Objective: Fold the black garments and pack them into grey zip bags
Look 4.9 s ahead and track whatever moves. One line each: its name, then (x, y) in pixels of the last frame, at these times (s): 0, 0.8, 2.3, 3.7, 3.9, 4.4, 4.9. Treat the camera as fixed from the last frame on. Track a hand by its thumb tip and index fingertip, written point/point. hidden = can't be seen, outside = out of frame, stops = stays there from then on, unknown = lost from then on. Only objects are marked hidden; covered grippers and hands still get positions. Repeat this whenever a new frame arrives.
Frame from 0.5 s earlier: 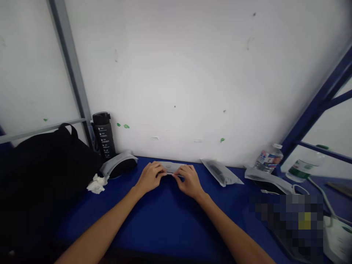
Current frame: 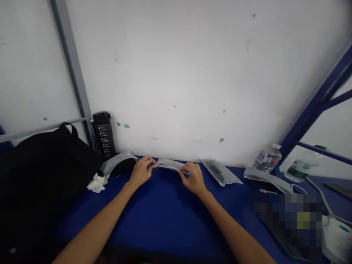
translucent grey zip bag: (171, 165) (173, 167) hidden (218, 171) stops
small black garment: hidden hidden (157, 163) (153, 161) (156, 163) (166, 173) (170, 175)
left hand: (155, 164)/(156, 166) (156, 166)/(157, 167) (153, 162)/(153, 159) (150, 160)/(152, 161) (152, 160)/(154, 162) (169, 171)/(169, 166) (160, 172)/(156, 163)
right hand: (179, 169)/(180, 173) (177, 178)/(175, 177) unknown

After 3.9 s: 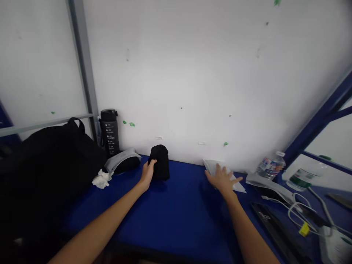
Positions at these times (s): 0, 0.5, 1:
small black garment: (159, 162) (170, 173) (173, 176)
left hand: (156, 159)/(158, 161) (173, 171)/(173, 167) (163, 172)/(160, 163)
right hand: (207, 170)/(215, 165) (165, 187)/(172, 164) (189, 177)/(191, 163)

